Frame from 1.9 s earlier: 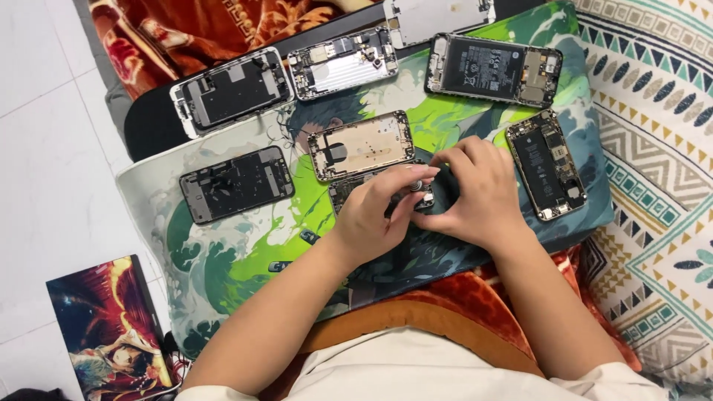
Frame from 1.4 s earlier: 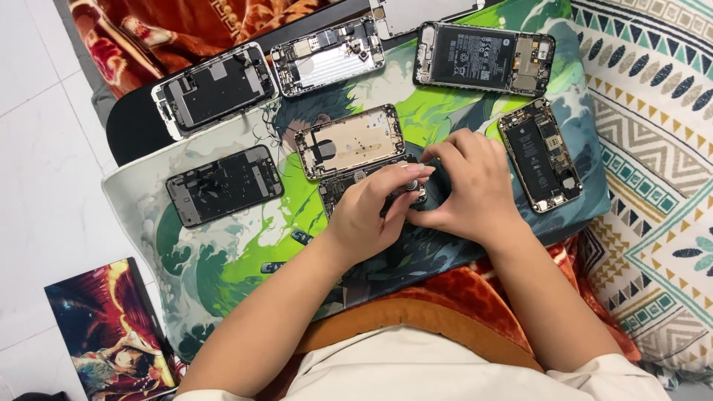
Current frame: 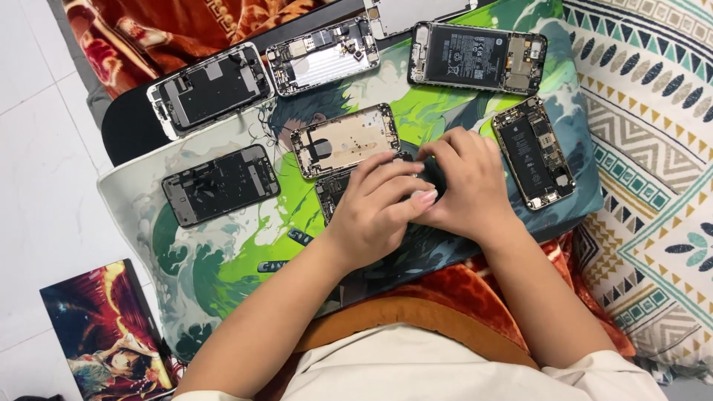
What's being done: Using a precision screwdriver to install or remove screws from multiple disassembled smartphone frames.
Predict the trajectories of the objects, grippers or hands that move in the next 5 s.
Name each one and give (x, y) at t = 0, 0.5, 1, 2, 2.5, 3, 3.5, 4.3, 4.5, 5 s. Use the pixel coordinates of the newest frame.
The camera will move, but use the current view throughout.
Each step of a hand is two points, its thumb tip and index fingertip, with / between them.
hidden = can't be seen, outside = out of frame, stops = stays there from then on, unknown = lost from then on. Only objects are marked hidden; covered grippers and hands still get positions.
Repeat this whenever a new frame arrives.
silver precision screwdriver: hidden hidden (412, 193) (409, 191) (333, 139) (329, 133) (330, 133) (357, 168) stops
left hand: (412, 196)/(440, 194) (420, 201)/(446, 200) (441, 202)/(456, 193) (439, 197)/(446, 189) (346, 145)/(318, 114) (341, 139)/(318, 105) (340, 138)/(321, 105) (370, 171)/(348, 149) stops
right hand: (404, 194)/(421, 158) (413, 193)/(419, 152) (408, 199)/(420, 149) (410, 192)/(422, 152) (391, 206)/(417, 164) (393, 207)/(417, 163) (394, 205)/(417, 163) (380, 173)/(380, 169) stops

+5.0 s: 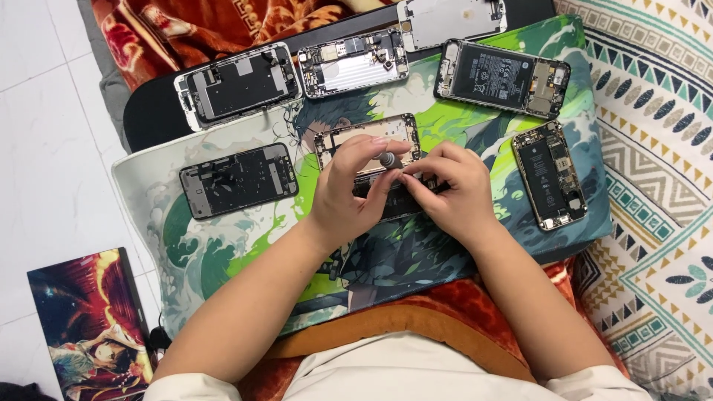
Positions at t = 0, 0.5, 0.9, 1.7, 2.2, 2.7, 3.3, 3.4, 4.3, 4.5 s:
silver precision screwdriver: (391, 162) (387, 158) (393, 158) (396, 158) hidden hidden (403, 156) (385, 154) (249, 136) (39, 320)
left hand: (400, 165)/(387, 138) (396, 162)/(384, 137) (403, 161)/(400, 133) (401, 161)/(406, 135) (416, 168)/(426, 150) (416, 161)/(423, 143) (425, 163)/(419, 131) (415, 167)/(422, 148) (277, 140)/(212, 93) outside
right hand: (404, 174)/(406, 171) (405, 186)/(412, 166) (405, 208)/(433, 159) (405, 213)/(434, 161) (404, 210)/(435, 158) (404, 210)/(434, 157) (404, 210)/(434, 159) (403, 211)/(434, 158) (401, 219)/(429, 169) (398, 223)/(418, 169)

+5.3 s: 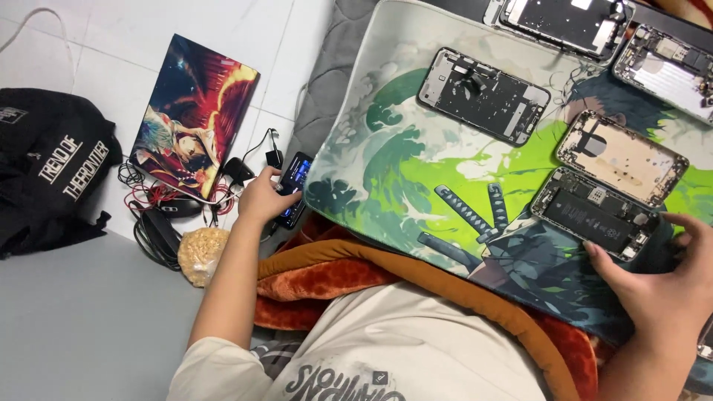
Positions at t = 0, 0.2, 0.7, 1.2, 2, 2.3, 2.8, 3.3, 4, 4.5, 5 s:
silver precision screwdriver: (307, 76) (311, 66) (322, 43) (675, 202) (702, 187) (706, 203) outside outside (708, 237) (687, 216) (682, 201)
left hand: (301, 196)/(279, 178) (299, 187)/(278, 172) (325, 35)/outside (685, 209)/outside (682, 201)/outside (688, 216)/outside (704, 280)/outside (700, 277)/outside (690, 245)/outside (666, 229)/outside (662, 221)/outside
right hand: (600, 250)/(674, 222) (599, 257)/(675, 231) (582, 283)/(655, 262) (595, 287)/(677, 271) (614, 279)/(697, 259) (642, 277)/outside (658, 266)/(671, 264) (661, 270)/(673, 268) (639, 277)/(704, 265) (616, 275)/(704, 258) (613, 275)/(698, 258)

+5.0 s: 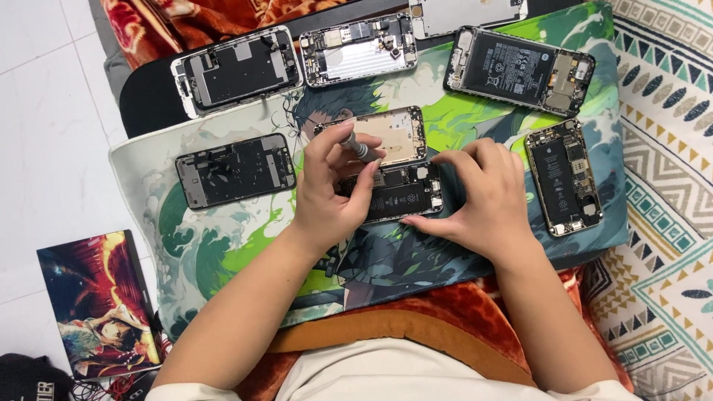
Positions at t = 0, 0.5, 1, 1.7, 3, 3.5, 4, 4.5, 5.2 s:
silver precision screwdriver: (360, 148) (363, 151) (369, 156) (345, 138) (400, 157) (417, 175) (407, 180) (407, 180) (407, 172)
left hand: (375, 164)/(348, 122) (377, 165)/(355, 123) (378, 167)/(366, 129) (363, 152)/(319, 103) (412, 172)/(398, 129) (420, 180)/(428, 149) (419, 192)/(400, 156) (419, 192)/(400, 156) (412, 182)/(406, 150)
right hand: (405, 215)/(434, 162) (405, 214)/(432, 162) (405, 215)/(434, 162) (405, 214)/(434, 162) (406, 214)/(434, 160) (409, 214)/(435, 161) (424, 190)/(425, 190) (423, 189)/(425, 191) (405, 214)/(430, 161)

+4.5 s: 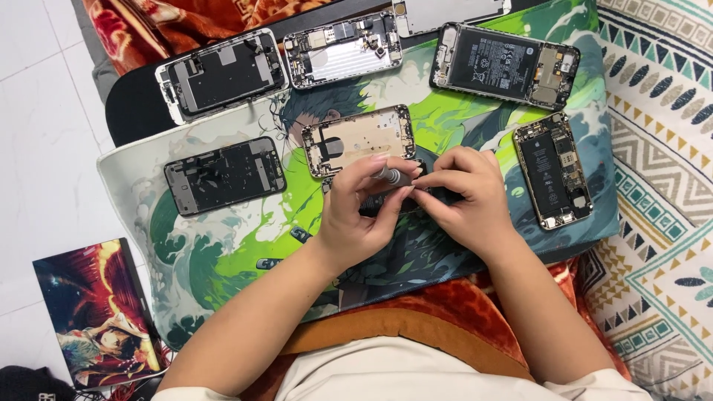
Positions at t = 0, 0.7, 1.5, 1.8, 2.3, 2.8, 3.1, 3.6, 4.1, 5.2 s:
silver precision screwdriver: (394, 177) (394, 169) (399, 172) (398, 172) hidden hidden hidden hidden (409, 164) (352, 124)
left hand: (407, 188)/(386, 153) (401, 178)/(392, 146) (406, 178)/(403, 146) (403, 178)/(401, 148) (433, 176)/(431, 149) (423, 173)/(438, 157) (428, 178)/(443, 161) (437, 172)/(442, 157) (417, 167)/(421, 141) (364, 133)/(346, 96)
right hand: (413, 185)/(415, 187) (396, 211)/(418, 157) (402, 212)/(422, 158) (401, 213)/(422, 158) (396, 203)/(428, 156) (397, 206)/(426, 153) (398, 206)/(431, 155) (395, 204)/(429, 154) (397, 208)/(426, 155) (393, 211)/(422, 156)

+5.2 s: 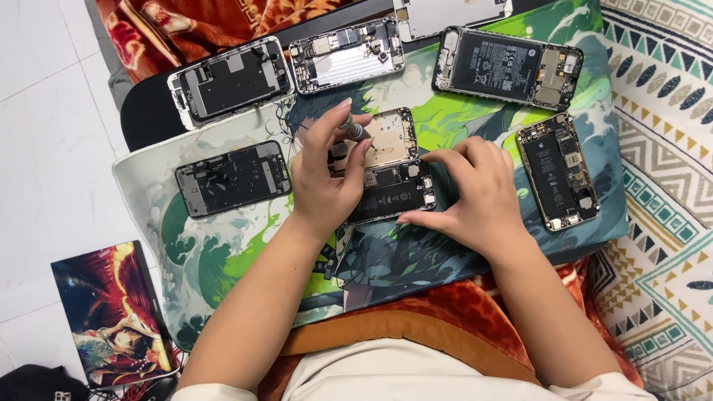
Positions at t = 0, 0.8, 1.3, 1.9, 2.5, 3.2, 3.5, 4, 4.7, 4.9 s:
silver precision screwdriver: (353, 130) (377, 161) (373, 160) (411, 167) (417, 167) hidden hidden hidden hidden hidden
left hand: (366, 139)/(347, 103) (397, 172)/(357, 141) (392, 174)/(355, 140) (423, 175)/(414, 147) (425, 173)/(421, 144) (451, 176)/(471, 162) (447, 180)/(463, 168) (451, 181)/(465, 171) (449, 180)/(458, 162) (452, 175)/(455, 157)
right hand: (396, 215)/(424, 160) (411, 175)/(412, 171) (430, 178)/(425, 187) (446, 185)/(445, 184) (448, 189)/(448, 190) (449, 190)/(448, 190) (450, 193)/(449, 193) (446, 204)/(454, 208) (444, 200)/(453, 208) (442, 201)/(452, 207)

